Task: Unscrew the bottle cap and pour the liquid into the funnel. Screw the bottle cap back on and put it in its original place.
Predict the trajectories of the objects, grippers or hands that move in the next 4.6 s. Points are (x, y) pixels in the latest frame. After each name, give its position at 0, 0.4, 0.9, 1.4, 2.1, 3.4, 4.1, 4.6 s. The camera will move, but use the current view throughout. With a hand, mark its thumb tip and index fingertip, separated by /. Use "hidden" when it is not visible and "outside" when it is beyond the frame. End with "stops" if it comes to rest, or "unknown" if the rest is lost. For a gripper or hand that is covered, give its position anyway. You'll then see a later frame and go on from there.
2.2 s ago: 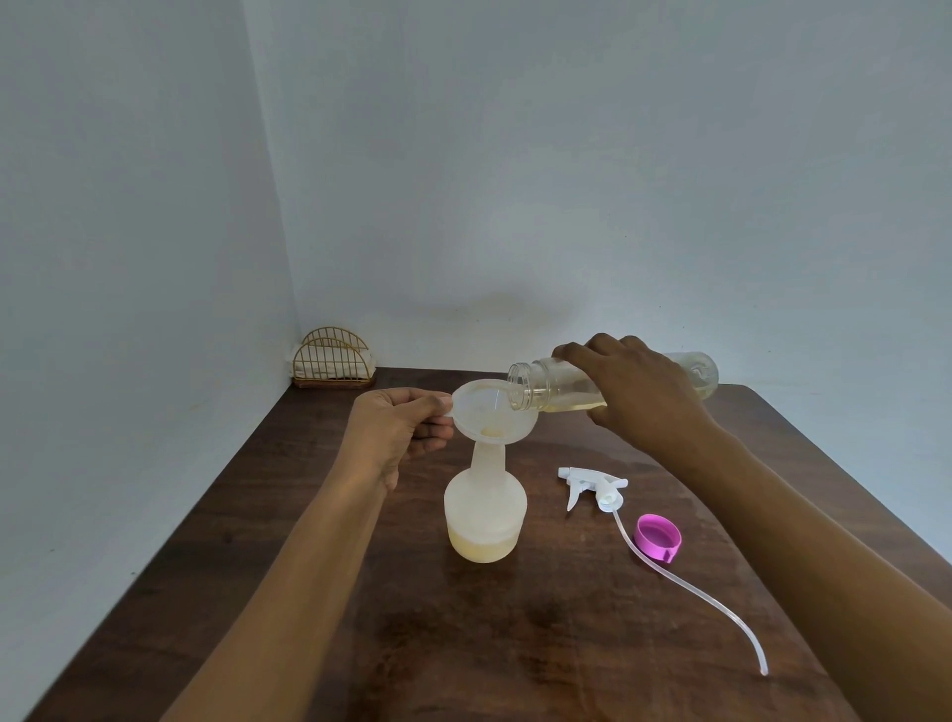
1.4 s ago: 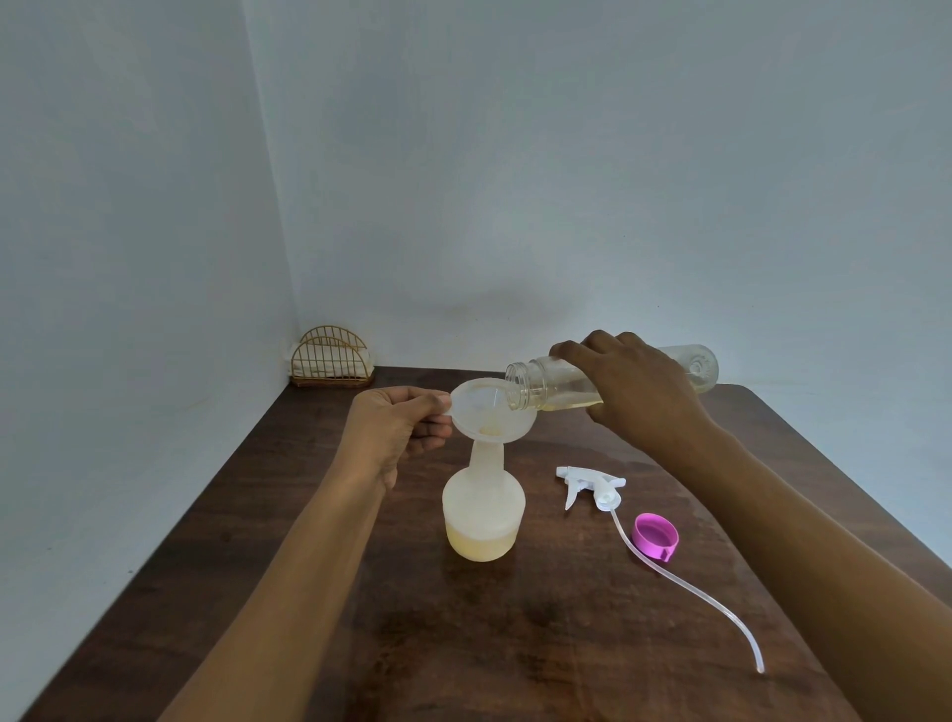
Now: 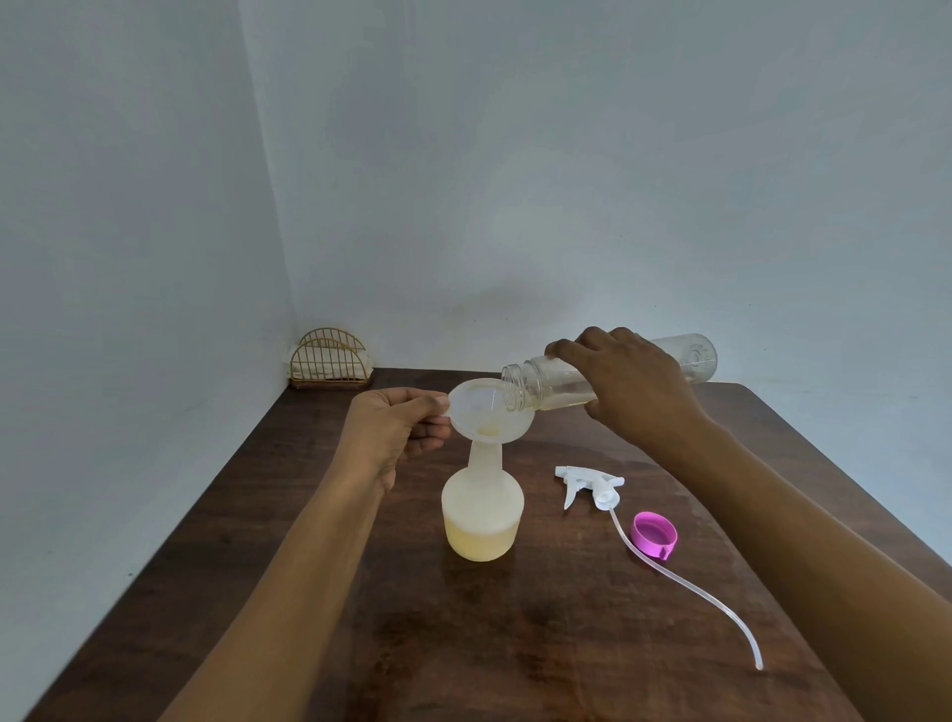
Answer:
clear cylindrical bottle: (610, 372) (610, 371) (608, 369) (603, 431) (607, 441) (520, 544) (514, 536) (510, 530)
white plastic funnel: (491, 411) (491, 411) (489, 411) (491, 412) (490, 412) (480, 428) stops
left hand: (444, 401)/(447, 400) (445, 401)/(447, 400) (443, 401)/(446, 401) (445, 400)/(448, 399) (444, 402)/(444, 400) (551, 628)/(506, 518) (533, 618)/(515, 562) (532, 618)/(512, 558)
right hand: (592, 376)/(544, 331) (596, 373)/(546, 331) (596, 376)/(546, 332) (578, 448)/(570, 383) (579, 460)/(579, 398) (487, 564)/(531, 489) (647, 507)/(637, 479) (650, 535)/(646, 512)

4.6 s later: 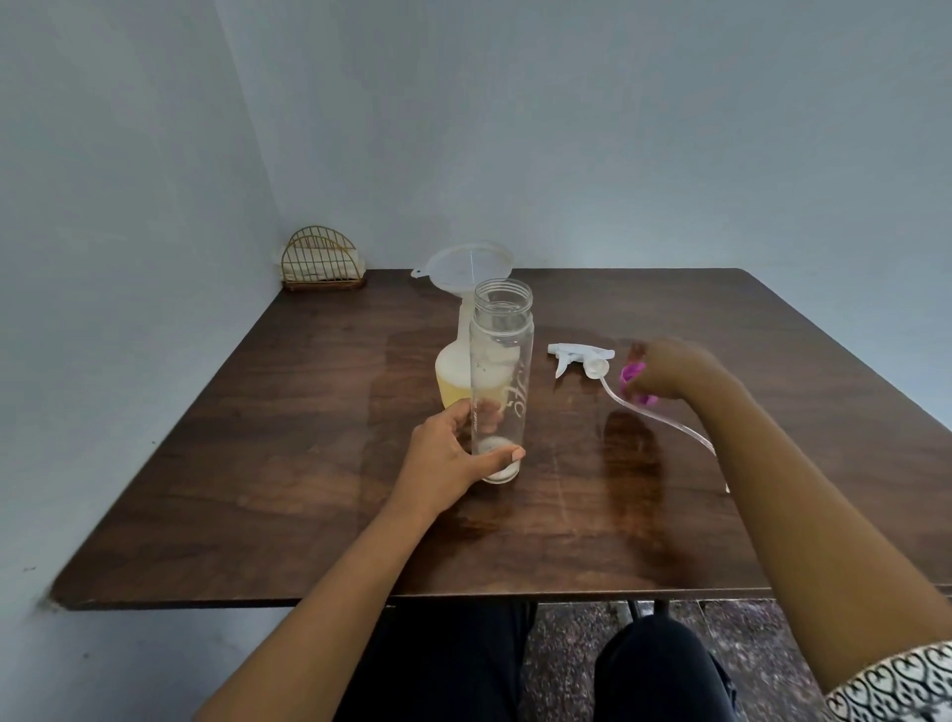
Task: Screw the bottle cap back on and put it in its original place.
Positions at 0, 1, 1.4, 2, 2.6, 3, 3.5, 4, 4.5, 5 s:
clear cylindrical bottle: (500, 383) (501, 391) (499, 392) (500, 392) (503, 392) (502, 391) (503, 392) (501, 393) (498, 393) (501, 402)
pink bottle cap: (638, 381) (500, 295) (494, 300) (496, 304) (502, 304) (502, 303) (499, 305) (501, 304) (495, 301) (503, 311)
left hand: (521, 454)/(502, 409) (516, 457)/(499, 410) (516, 456)/(502, 410) (515, 456)/(501, 410) (517, 457)/(504, 409) (516, 455)/(501, 408) (517, 457)/(503, 410) (514, 459)/(502, 410) (523, 458)/(497, 412) (484, 480)/(453, 410)
right hand: (635, 391)/(633, 373) (502, 328)/(472, 263) (466, 320)/(496, 278) (468, 331)/(500, 292) (471, 316)/(477, 289) (491, 311)/(459, 291) (513, 332)/(453, 299) (466, 315)/(482, 281) (451, 300)/(498, 281) (473, 439)/(493, 375)

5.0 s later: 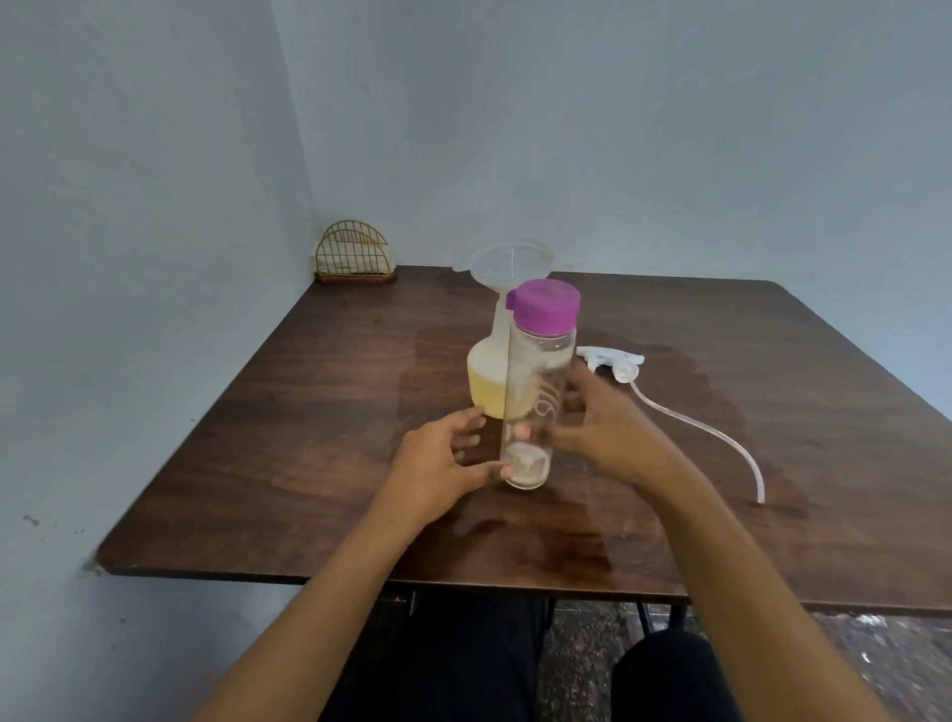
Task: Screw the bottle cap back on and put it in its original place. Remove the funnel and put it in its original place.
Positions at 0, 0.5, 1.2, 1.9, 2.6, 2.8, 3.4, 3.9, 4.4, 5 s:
clear cylindrical bottle: (535, 397) (420, 368) (402, 237) (409, 221) stops
pink bottle cap: (544, 307) (422, 286) (407, 177) (413, 165) stops
white plastic funnel: (510, 266) (510, 266) (510, 266) (510, 266) (510, 266) (510, 266) (526, 266) (521, 270) (518, 263) (533, 221)
left hand: (514, 473)/(484, 404) (351, 364)/(335, 348) (357, 338)/(336, 317) (358, 338)/(336, 316) (356, 340)/(342, 319) (399, 330)/(395, 304) (523, 342)/(507, 318) stops
right hand: (510, 431)/(528, 370) (391, 413)/(422, 370) (386, 258)/(420, 251) (394, 245)/(425, 234) (299, 204)/(316, 168) (341, 198)/(318, 173) (475, 247)/(462, 250) (535, 231)/(537, 246) (546, 226)/(559, 240) (564, 182)/(576, 198)

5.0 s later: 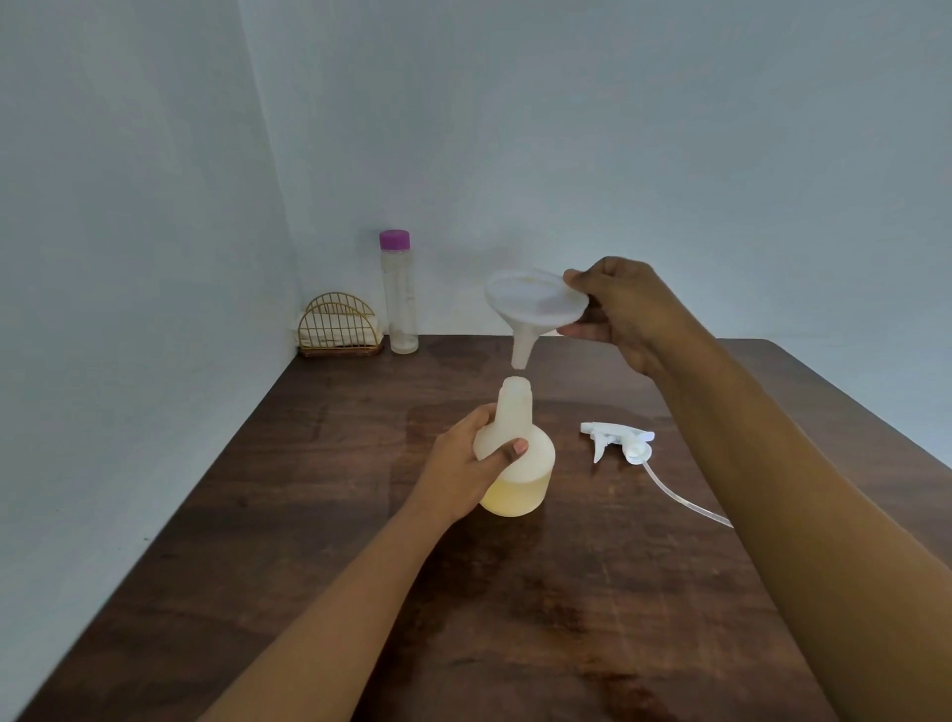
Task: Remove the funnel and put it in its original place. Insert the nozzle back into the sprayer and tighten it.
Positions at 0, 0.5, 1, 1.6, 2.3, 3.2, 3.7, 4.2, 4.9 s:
white plastic funnel: (534, 307) (540, 303) (543, 302) (531, 329) (471, 371) (457, 397) (454, 357) (457, 340) (463, 341)
left hand: (526, 437)/(511, 406) (531, 438)/(511, 404) (526, 437)/(508, 401) (528, 443)/(512, 407) (397, 407)/(385, 389) (406, 405)/(383, 387) (410, 404)/(385, 383) (410, 404)/(386, 381) (413, 435)/(411, 414)
right hand: (566, 268)/(581, 286) (566, 279)/(579, 294) (566, 288)/(564, 296) (561, 308)/(563, 322) (501, 376)/(499, 374) (465, 402)/(451, 370) (456, 368)/(451, 346) (456, 349)/(459, 320) (631, 418)/(640, 419)

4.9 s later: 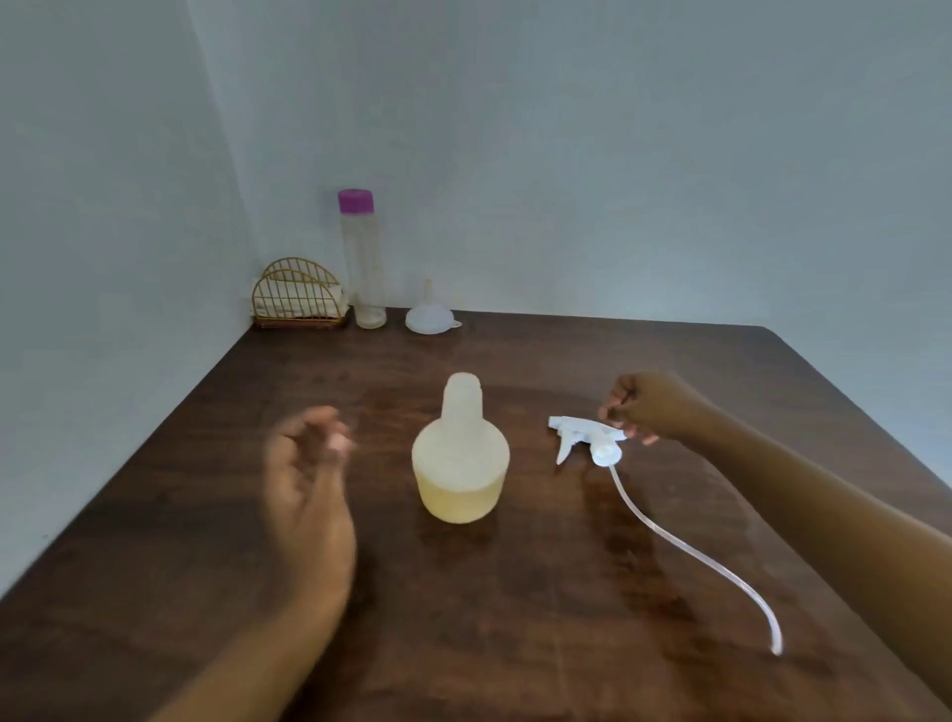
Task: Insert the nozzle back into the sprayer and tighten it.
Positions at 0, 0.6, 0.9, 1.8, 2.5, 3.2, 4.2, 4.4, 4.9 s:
white spray nozzle with tube: (591, 439) (593, 436) (592, 392) (617, 292) (613, 207) (461, 334) (459, 340) (470, 341) (469, 340)
left hand: (338, 435)/(337, 411) (712, 562)/(718, 565) (600, 511)/(614, 504) (467, 268)/(473, 270) (465, 401)/(458, 360) (482, 453)/(464, 407) stops
right hand: (603, 414)/(613, 415) (588, 438)/(613, 446) (589, 390)/(589, 402) (610, 288)/(609, 287) (590, 260)/(584, 229) (467, 383)/(464, 358) (449, 399)/(458, 370) (433, 388)/(472, 373) (450, 388)/(470, 359)

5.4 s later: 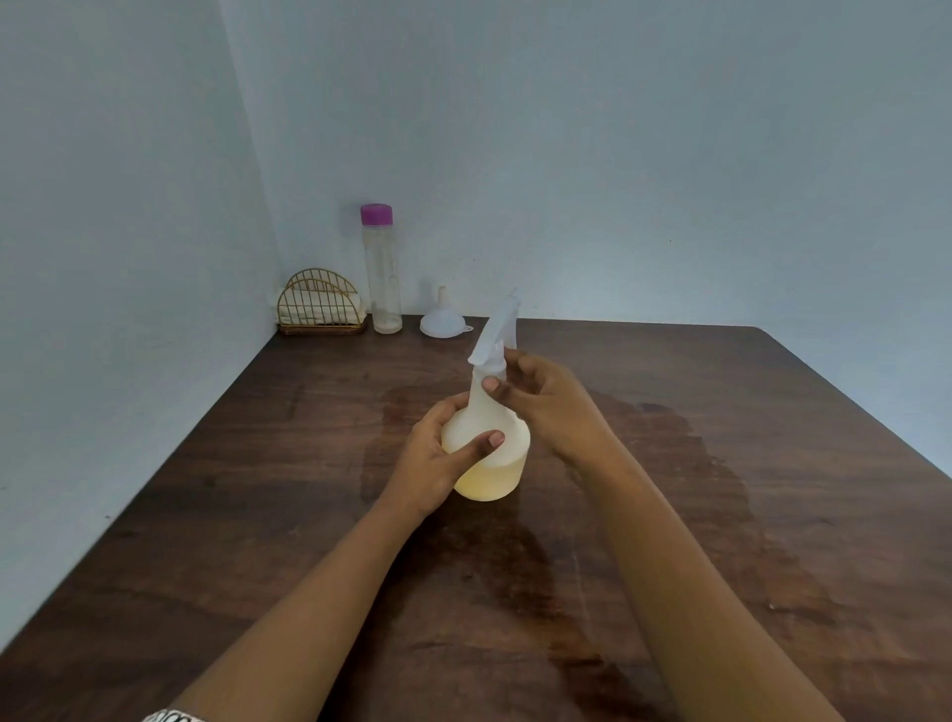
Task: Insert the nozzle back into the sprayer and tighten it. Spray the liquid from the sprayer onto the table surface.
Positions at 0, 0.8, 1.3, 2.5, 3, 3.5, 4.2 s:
translucent spray bottle body: (486, 448) (488, 448) (489, 448) (528, 457) (609, 483) (785, 664) outside
white spray nozzle with tube: (495, 333) (502, 331) (508, 335) (553, 340) (595, 336) (652, 466) (704, 497)
left hand: (506, 432)/(485, 396) (507, 433)/(488, 396) (503, 479)/(490, 403) (433, 486)/(413, 440) (398, 461)/(378, 428) stops
right hand: (480, 376)/(488, 346) (481, 368)/(489, 350) (477, 370)/(495, 359) (518, 372)/(554, 356) (572, 381)/(562, 355) (635, 507)/(646, 515) (683, 536)/(693, 541)

